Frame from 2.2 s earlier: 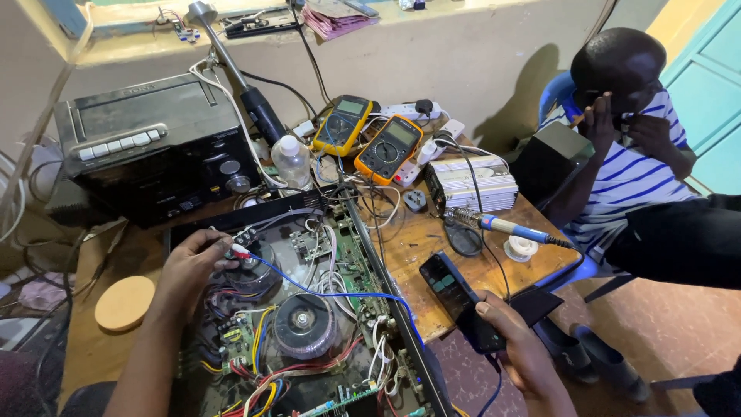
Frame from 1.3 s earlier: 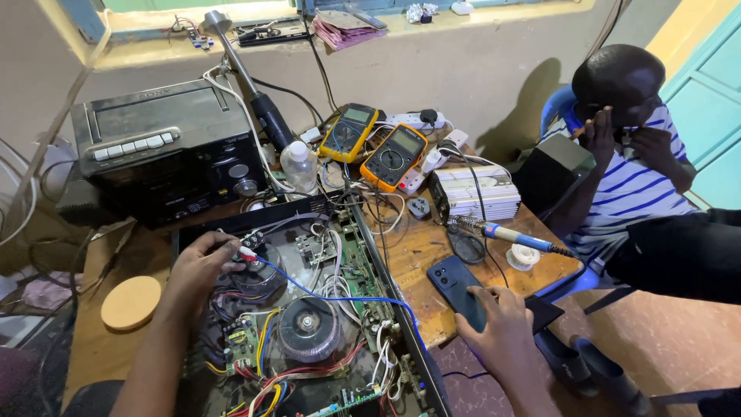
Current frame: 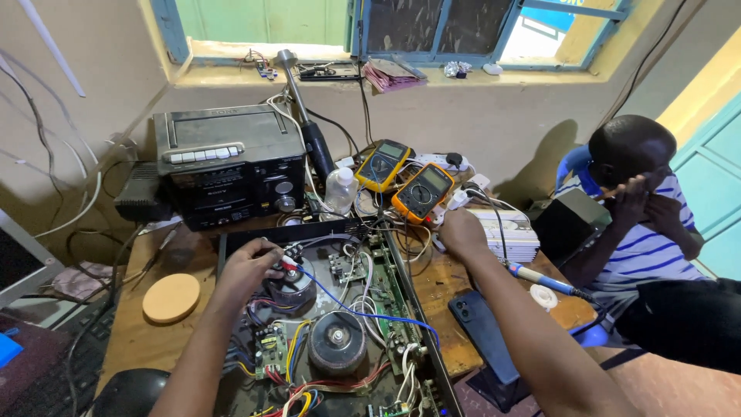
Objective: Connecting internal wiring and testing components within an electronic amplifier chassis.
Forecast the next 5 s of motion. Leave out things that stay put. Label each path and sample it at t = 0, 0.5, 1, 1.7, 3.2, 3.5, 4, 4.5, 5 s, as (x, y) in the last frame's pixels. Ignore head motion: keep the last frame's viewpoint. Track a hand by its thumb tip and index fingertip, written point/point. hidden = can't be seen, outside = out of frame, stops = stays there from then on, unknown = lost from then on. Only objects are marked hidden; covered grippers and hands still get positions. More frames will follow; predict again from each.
blue audio cable with red and white plugs: (368, 315) (369, 313) (370, 315) (371, 316) (344, 297) (421, 324) (429, 327) (340, 302) (341, 303)
grey three-pin power plug: (441, 235) (441, 232) (436, 267) (438, 254) stops
right hand: (439, 227)/(450, 230) (443, 232)/(445, 228) (433, 262)/(433, 263) (431, 268)/(427, 270) (303, 248)/(300, 249) (281, 263)/(290, 260) (285, 264)/(294, 260) (295, 256)/(301, 256) (297, 256)/(301, 256)

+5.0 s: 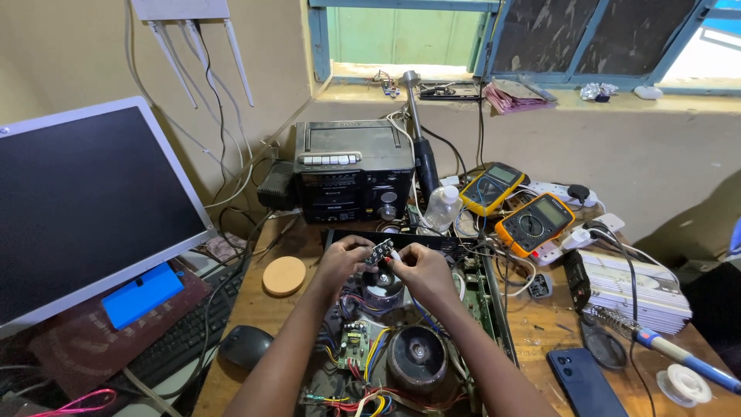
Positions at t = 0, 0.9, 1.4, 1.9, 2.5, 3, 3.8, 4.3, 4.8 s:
blue audio cable with red and white plugs: (426, 317) (519, 369) (516, 366) (504, 357) (501, 355) (497, 350) (432, 320) stops
right hand: (392, 263)/(396, 263) (389, 264)/(392, 256) (393, 263)/(395, 262) (384, 269)/(395, 264) (386, 271)/(398, 268) (385, 269)/(396, 265) (421, 267)/(404, 252) (401, 272)/(392, 260) (383, 264)/(381, 268)

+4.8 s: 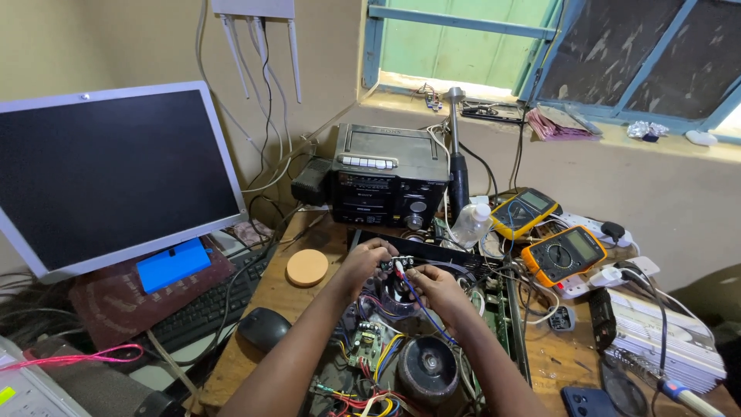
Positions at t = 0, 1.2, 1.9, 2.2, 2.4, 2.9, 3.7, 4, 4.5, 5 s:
blue audio cable with red and white plugs: (441, 330) (406, 272) (438, 344) (455, 344) (457, 345) (475, 356) (504, 375) stops
small RCA socket board: (398, 263) (397, 269) (401, 263) (396, 265) (391, 262) (391, 267) (360, 263) (362, 269) (366, 260) (366, 258)
left hand: (390, 258)/(397, 254) (394, 261)/(398, 257) (393, 260)/(397, 255) (387, 259)/(393, 254) (382, 255)/(392, 252) (388, 259)/(394, 250) (349, 274)/(352, 256) (349, 273)/(353, 259) stops
right hand: (405, 270)/(402, 274) (402, 277)/(411, 281) (404, 280)/(409, 285) (421, 281)/(430, 287) (427, 270)/(435, 271) (399, 273)/(404, 264) (367, 264)/(382, 266) (364, 275)/(367, 267) (360, 271)/(371, 265) (360, 268)/(370, 263)

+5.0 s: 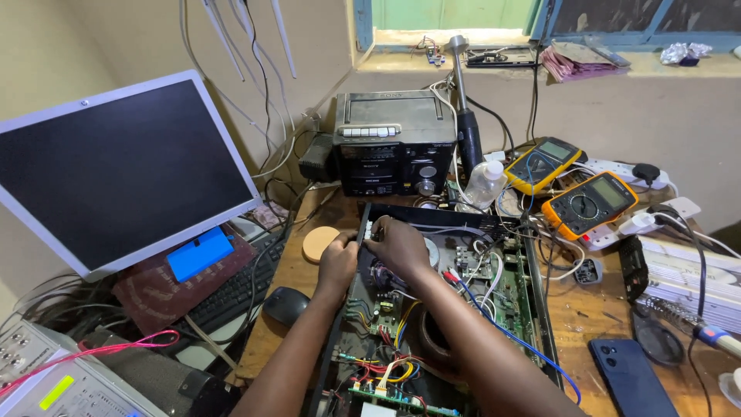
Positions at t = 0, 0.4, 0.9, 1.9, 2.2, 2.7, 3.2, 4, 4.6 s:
small RCA socket board: (372, 231) (370, 233) (375, 231) (371, 229) (369, 237) (374, 246) (370, 253) (371, 249) (370, 255)
open black amplifier chassis: (443, 327) (443, 327) (443, 327) (443, 327) (443, 327) (448, 327) (443, 310) stops
left hand: (356, 246)/(362, 235) (373, 239)/(364, 226) (364, 237)/(362, 230) (336, 226)/(339, 221) (351, 232)/(358, 231) (355, 253)/(362, 254) (349, 259)/(352, 259) stops
right hand: (366, 241)/(377, 235) (368, 243)/(368, 233) (388, 237)/(382, 226) (370, 243)/(370, 215) (364, 260)/(364, 224) (367, 259)/(368, 234) (368, 269)/(366, 236) (363, 256)/(371, 234) (364, 274)/(364, 241)

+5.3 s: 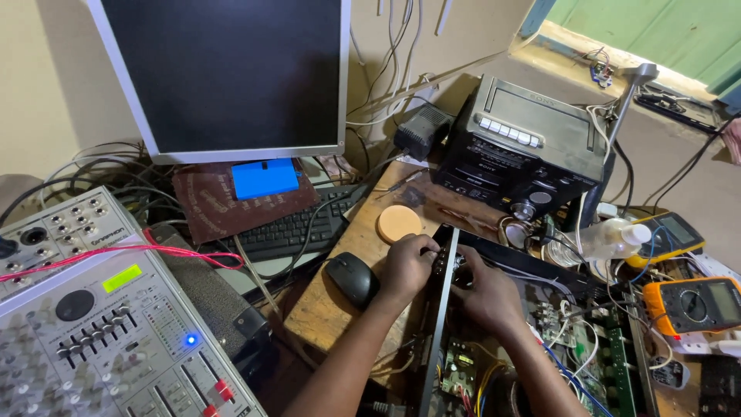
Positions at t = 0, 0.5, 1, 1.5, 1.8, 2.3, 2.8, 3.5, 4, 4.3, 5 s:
open black amplifier chassis: (523, 365) (523, 365) (523, 365) (523, 365) (523, 365) (523, 365) (523, 365) (523, 365) (523, 365) (524, 394) (524, 392)
left hand: (434, 253)/(440, 249) (428, 251)/(433, 246) (429, 254)/(438, 249) (432, 251)/(436, 247) (432, 251)/(436, 248) (434, 252)/(437, 246) (433, 253)/(435, 248) (430, 260)/(437, 251) (433, 251)/(432, 245) (429, 253)/(430, 246) (425, 251)/(423, 245)
right hand: (446, 285)/(454, 247) (447, 285)/(456, 250) (447, 282)/(453, 249) (447, 284)/(451, 248) (445, 282)/(452, 250) (444, 280)/(451, 248) (443, 280)/(451, 246) (447, 280)/(448, 249) (449, 286)/(457, 248) (481, 309)/(485, 250) outside

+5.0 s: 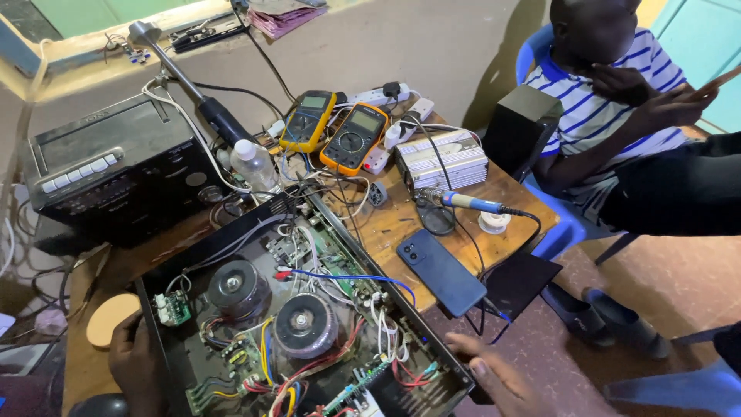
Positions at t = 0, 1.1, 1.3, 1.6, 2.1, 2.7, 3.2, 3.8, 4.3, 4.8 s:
open black amplifier chassis: (295, 322) (283, 335) (281, 337) (279, 341) (277, 339) (260, 308) stops
small clear-handled screwdriver: hidden hidden hidden hidden hidden (130, 397) (108, 358) (80, 362) (79, 360) (71, 366)
left hand: (143, 319)/(143, 313) (158, 329)/(150, 303) (148, 331)/(144, 310) (129, 348)/(128, 340) (162, 370)/(158, 349) outside/(152, 376) (116, 382)/(115, 360) (69, 381)/(74, 365) (56, 375)/(68, 360) (43, 376)/(60, 371)
right hand: (474, 357)/(451, 338) (384, 284)/(381, 268) (374, 286)/(371, 260) (369, 284)/(361, 267) (408, 254)/(402, 244) outside/(156, 405) (150, 331)/(149, 313) (169, 341)/(157, 314) (159, 343)/(152, 306) (160, 341)/(148, 314)

